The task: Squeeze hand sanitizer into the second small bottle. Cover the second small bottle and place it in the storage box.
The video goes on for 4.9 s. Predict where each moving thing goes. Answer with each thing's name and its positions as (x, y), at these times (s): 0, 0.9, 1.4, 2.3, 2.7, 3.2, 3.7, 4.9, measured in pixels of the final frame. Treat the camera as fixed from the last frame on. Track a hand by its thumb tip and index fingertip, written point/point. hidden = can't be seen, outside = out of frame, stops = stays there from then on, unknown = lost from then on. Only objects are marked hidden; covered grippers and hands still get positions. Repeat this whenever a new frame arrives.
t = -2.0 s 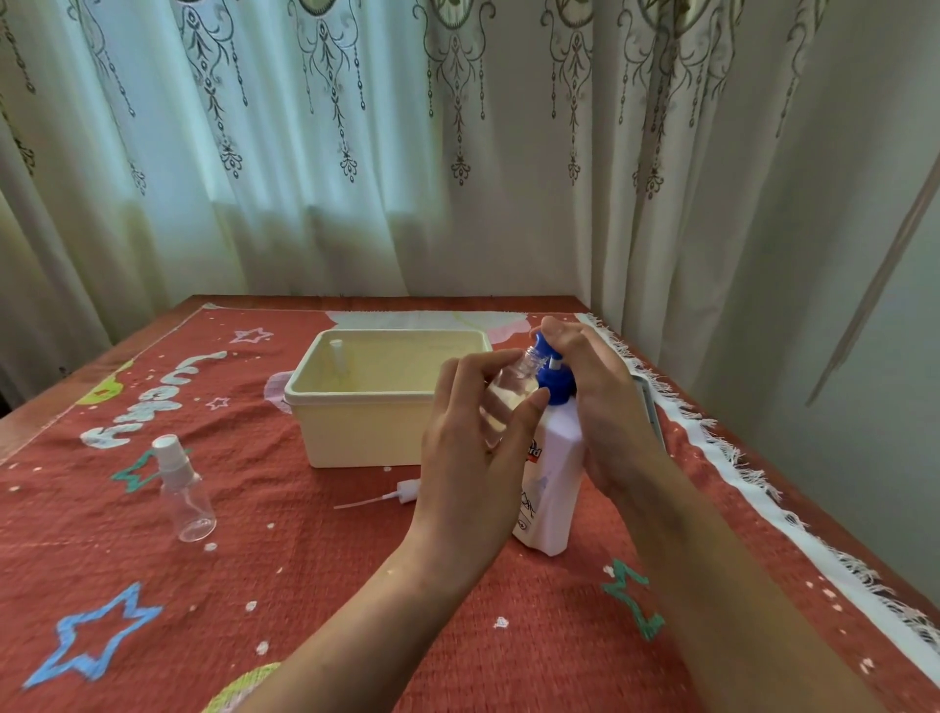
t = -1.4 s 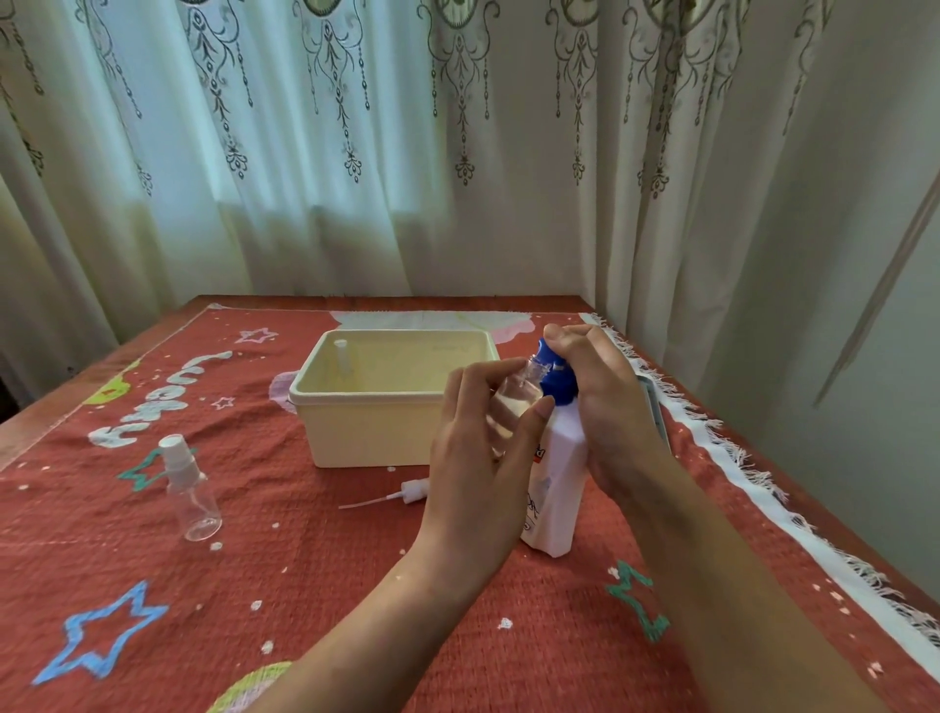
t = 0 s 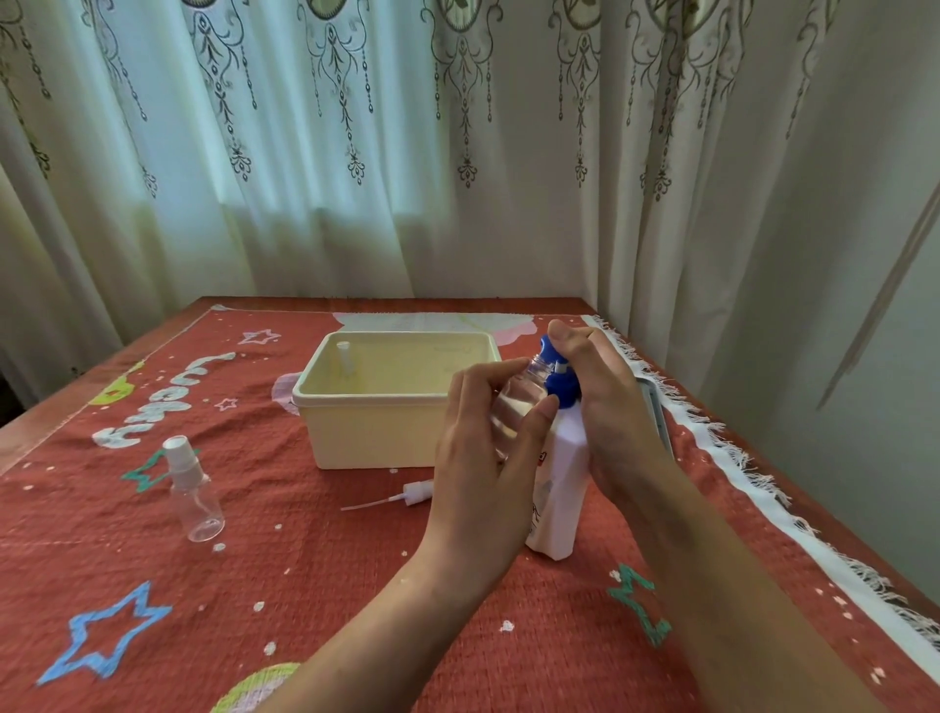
small clear plastic bottle: (515, 401) (379, 414) (339, 456) (394, 504) stops
white spray cap with tube: (417, 492) (417, 492) (412, 492) (443, 399) (416, 421) (389, 453) stops
left hand: (552, 398)/(533, 370) (400, 403)/(381, 373) (356, 452)/(340, 424) (401, 508)/(401, 476) (402, 506)/(399, 473) stops
right hand: (556, 323)/(546, 337) (459, 325)/(443, 320) (405, 490)/(397, 473) (428, 409)/(436, 411) (398, 431)/(410, 433) (377, 473)/(395, 466) (382, 463)/(386, 441) (381, 469)/(381, 455)

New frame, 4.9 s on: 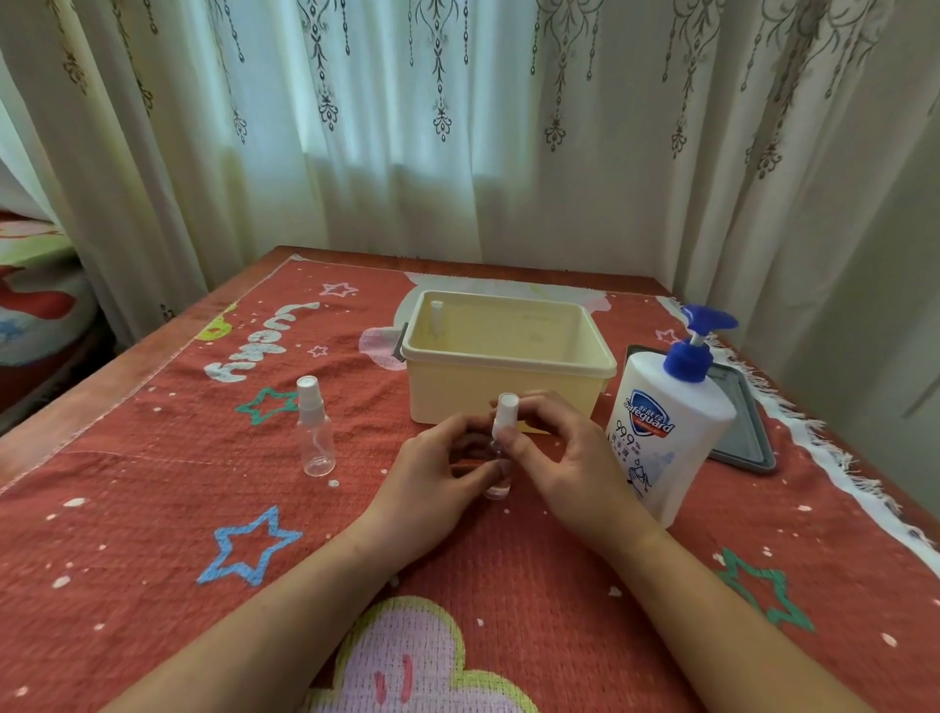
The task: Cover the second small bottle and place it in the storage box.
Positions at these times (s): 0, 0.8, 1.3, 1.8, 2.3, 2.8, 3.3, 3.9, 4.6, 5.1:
small clear plastic bottle: (498, 468) (500, 468) (499, 467) (500, 468) (499, 468) (500, 468) (500, 468) (500, 468) (485, 449) (472, 454)

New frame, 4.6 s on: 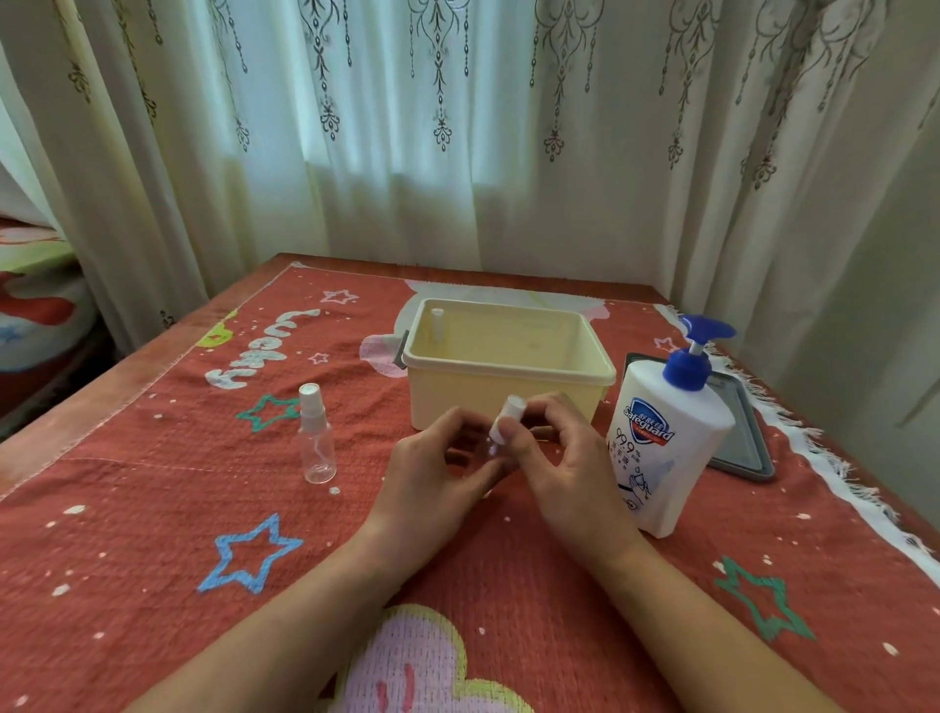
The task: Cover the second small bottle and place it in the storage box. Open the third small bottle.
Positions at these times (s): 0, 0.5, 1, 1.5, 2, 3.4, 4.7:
small clear plastic bottle: (486, 457) (473, 462) (475, 434) (458, 320) (456, 331) stops
white spray cap with tube: (508, 418) (503, 431) (499, 399) (470, 269) (463, 296) (456, 311) (456, 311)
small clear plastic bottle: (317, 451) (317, 451) (317, 451) (317, 451) (317, 451) (320, 451) (462, 442)
white spray cap with tube: (311, 401) (311, 401) (311, 401) (311, 401) (311, 401) (314, 403) (505, 431)
left hand: (514, 459)/(502, 438) (506, 465)/(494, 446) (482, 453)/(463, 405) (404, 423)/(402, 400) (415, 414)/(412, 389) (394, 431)/(389, 399) (483, 457)/(483, 420)
right hand: (502, 419)/(504, 417) (498, 433)/(496, 428) (485, 395)/(495, 411) (462, 259)/(477, 276) (444, 301)/(463, 310) (288, 409)/(295, 389) (493, 408)/(495, 440)

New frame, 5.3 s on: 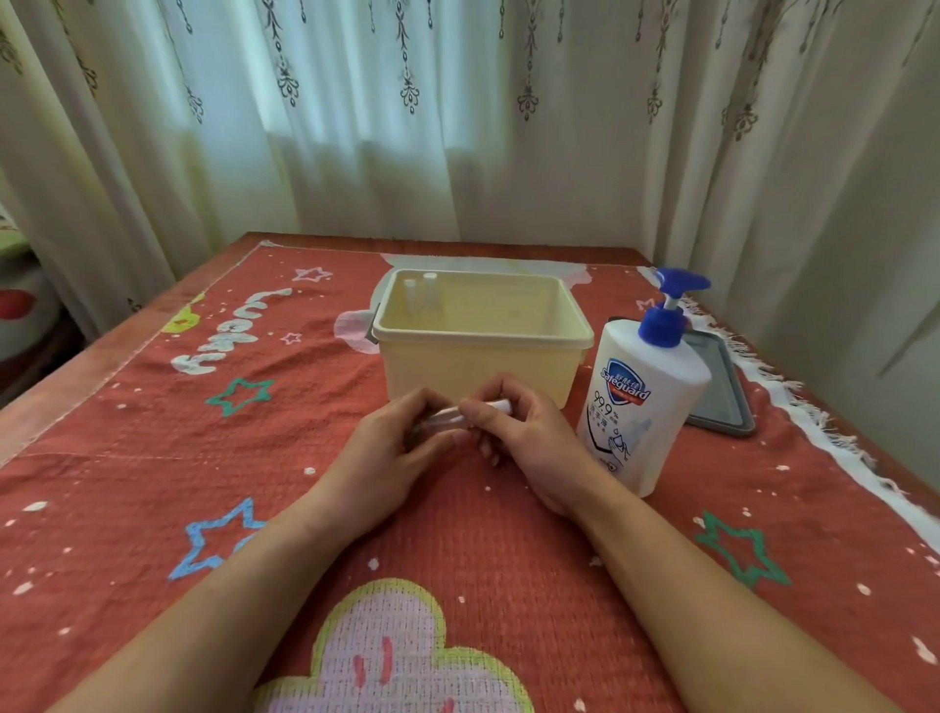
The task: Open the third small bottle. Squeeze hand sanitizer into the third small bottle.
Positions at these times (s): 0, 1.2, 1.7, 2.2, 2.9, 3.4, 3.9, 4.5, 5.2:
small clear plastic bottle: (439, 422) (431, 422) (433, 419) (433, 420) (434, 420) (408, 395) (390, 385) (407, 393) (518, 354)
white spray cap with tube: (489, 410) (485, 409) (483, 408) (485, 408) (487, 408) (495, 397) (485, 412) (480, 429) (504, 427)
left hand: (464, 434)/(458, 422) (459, 433)/(452, 417) (458, 433)/(451, 415) (457, 433)/(450, 415) (459, 432)/(450, 415) (435, 396)/(428, 387) (420, 386)/(407, 375) (435, 401)/(421, 379) (541, 352)/(531, 346)
right hand: (460, 403)/(470, 410) (464, 403)/(464, 409) (463, 410)/(462, 402) (465, 404)/(464, 389) (470, 400)/(467, 406) (485, 387)/(483, 385) (467, 412)/(472, 401) (459, 419)/(462, 405) (571, 252)/(554, 239)

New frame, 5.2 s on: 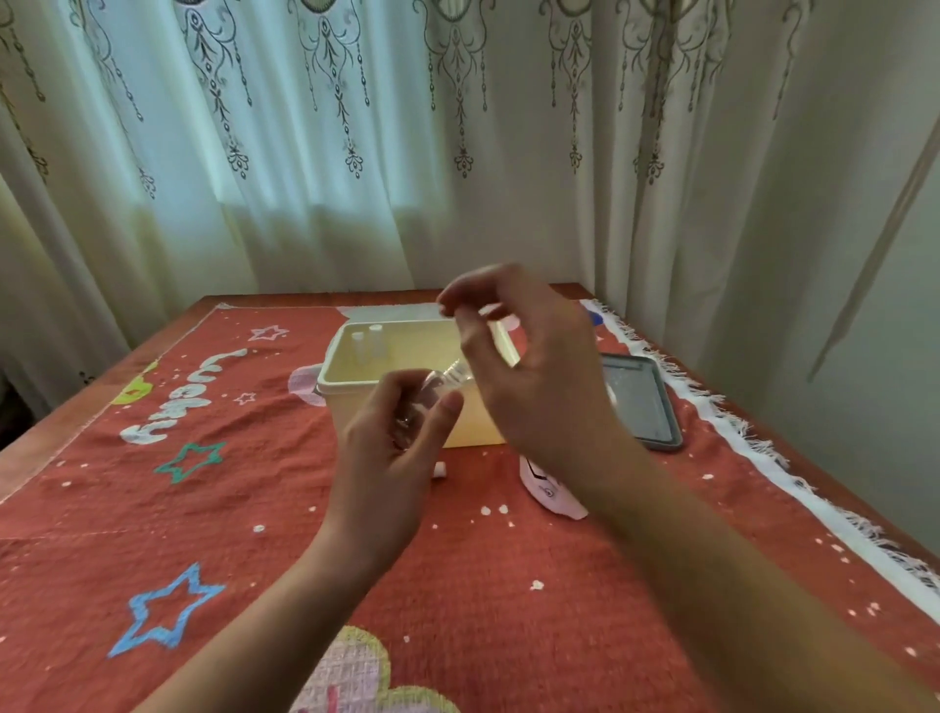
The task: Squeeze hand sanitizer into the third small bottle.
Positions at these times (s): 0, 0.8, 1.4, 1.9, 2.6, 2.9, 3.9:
small clear plastic bottle: (429, 398) (536, 367) stops
left hand: (457, 394)/(451, 389) (568, 356)/(558, 352) (569, 359)/(556, 349) (575, 359)/(561, 351) (578, 365)/(563, 355) (573, 356)/(560, 347) (570, 359)/(560, 350)
right hand: (468, 307)/(452, 297) (568, 294)/(538, 328) (562, 304)/(551, 316) (558, 301)/(552, 316) (556, 311)/(554, 314) (557, 292)/(545, 312) (554, 302)/(547, 315)

